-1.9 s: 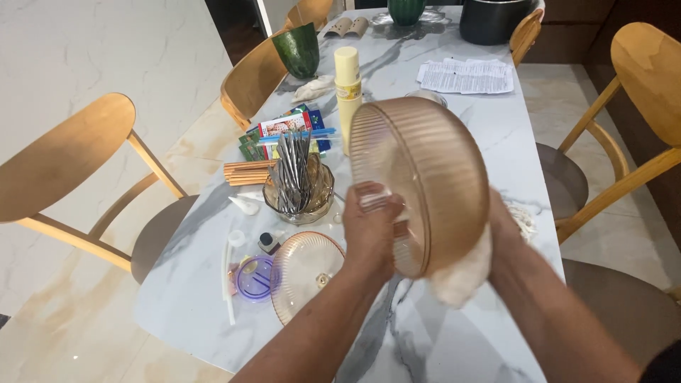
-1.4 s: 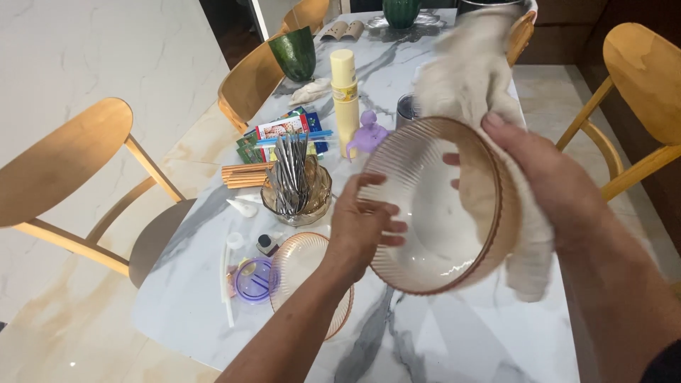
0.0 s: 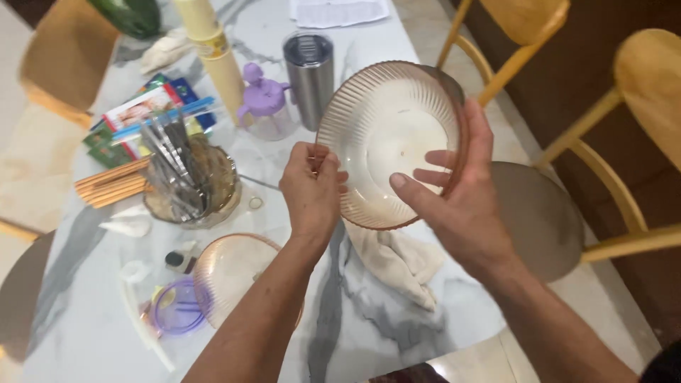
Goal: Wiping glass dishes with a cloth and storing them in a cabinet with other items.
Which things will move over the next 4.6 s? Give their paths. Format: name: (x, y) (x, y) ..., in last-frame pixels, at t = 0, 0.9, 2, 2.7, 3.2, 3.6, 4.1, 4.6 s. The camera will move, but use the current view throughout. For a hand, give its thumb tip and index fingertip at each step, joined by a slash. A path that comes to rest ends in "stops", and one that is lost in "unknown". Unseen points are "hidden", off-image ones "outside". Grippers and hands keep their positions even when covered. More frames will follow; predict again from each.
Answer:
ribbed amber glass bowl: (392, 146) (393, 147) (373, 290) (343, 349) outside outside outside hidden
ribbed amber lid with silver knob: (243, 279) (243, 279) (223, 237) (314, 307) (355, 349) outside outside hidden
left hand: (332, 155)/(329, 155) (313, 156)/(315, 159) (219, 180)/(228, 169) (301, 369)/(322, 336) outside/(321, 334) (454, 377)/(452, 312) outside unknown
right hand: (405, 181)/(473, 102) (436, 183)/(487, 120) (445, 282)/(440, 285) (437, 280)/(384, 254) (474, 335)/(404, 301) outside outside unknown

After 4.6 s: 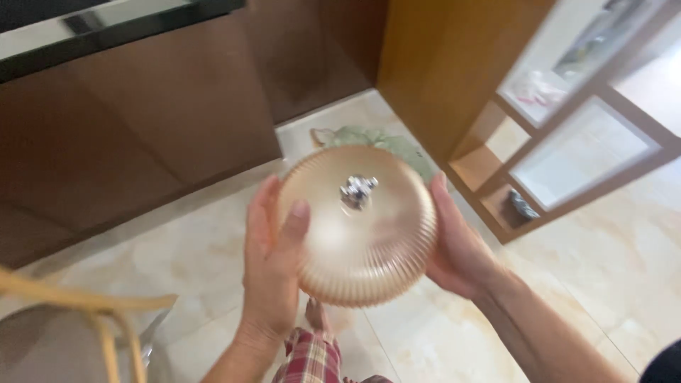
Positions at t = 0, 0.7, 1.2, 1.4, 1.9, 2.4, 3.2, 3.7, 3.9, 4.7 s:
ribbed amber glass bowl: (359, 289) outside outside outside outside outside outside outside outside outside
ribbed amber lid with silver knob: (356, 218) outside outside outside outside outside outside outside outside outside
left hand: (297, 202)/(285, 179) outside outside outside outside outside outside outside outside outside
right hand: (440, 176)/(381, 181) outside outside outside outside outside outside outside outside outside

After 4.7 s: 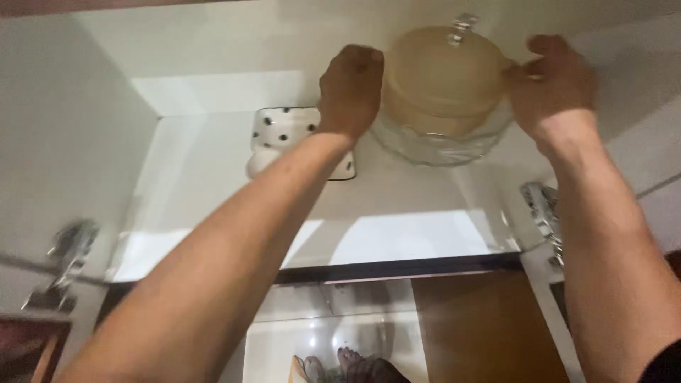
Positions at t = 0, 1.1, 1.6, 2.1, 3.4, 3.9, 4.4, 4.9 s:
right hand: (510, 70)/(532, 45) outside outside outside unknown

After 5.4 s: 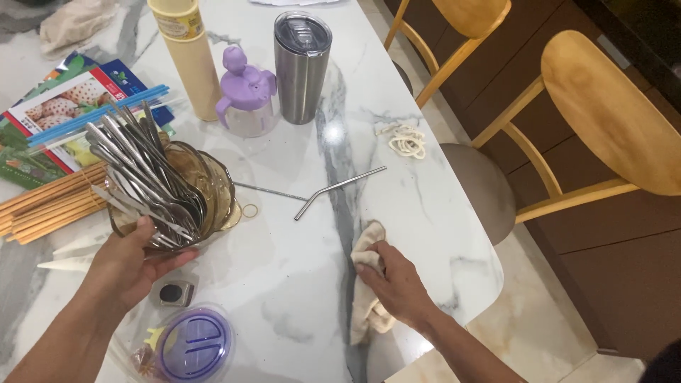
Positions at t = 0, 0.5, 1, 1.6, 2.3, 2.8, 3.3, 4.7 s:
cream wiping cloth: (368, 279) (309, 250) (349, 301) (334, 261) (334, 261) (334, 261) hidden hidden
stacked amber glass dishes holding cutlery: (172, 199) (228, 223) (280, 261) (264, 265) (409, 349) outside outside outside
left hand: (145, 217)/(170, 215) (172, 234)/(194, 226) (219, 246)/(232, 249) (214, 266)/(221, 252) (399, 336)/(382, 323) outside outside outside
right hand: (357, 265)/(361, 258) (320, 197)/(294, 201) (324, 218)/(299, 230) (346, 220)/(338, 219) (494, 330)/(440, 322) outside outside outside

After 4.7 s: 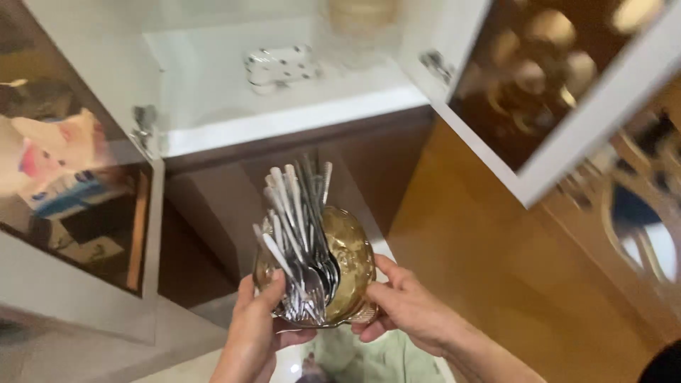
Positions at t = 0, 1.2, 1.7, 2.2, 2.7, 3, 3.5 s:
stacked amber glass dishes holding cutlery: (315, 266) (195, 67) (203, 64) (206, 61) stops
left hand: (277, 265)/(279, 269) (173, 70)/(183, 81) (179, 60)/(188, 73) (181, 55)/(186, 71) (197, 95)/(205, 102) (224, 157)/(236, 166) outside
right hand: (360, 289)/(351, 261) (215, 62)/(214, 71) (223, 59)/(221, 66) (228, 58)/(226, 66) (234, 58)/(234, 63) (250, 102)/(252, 108) (247, 316)/(263, 318)

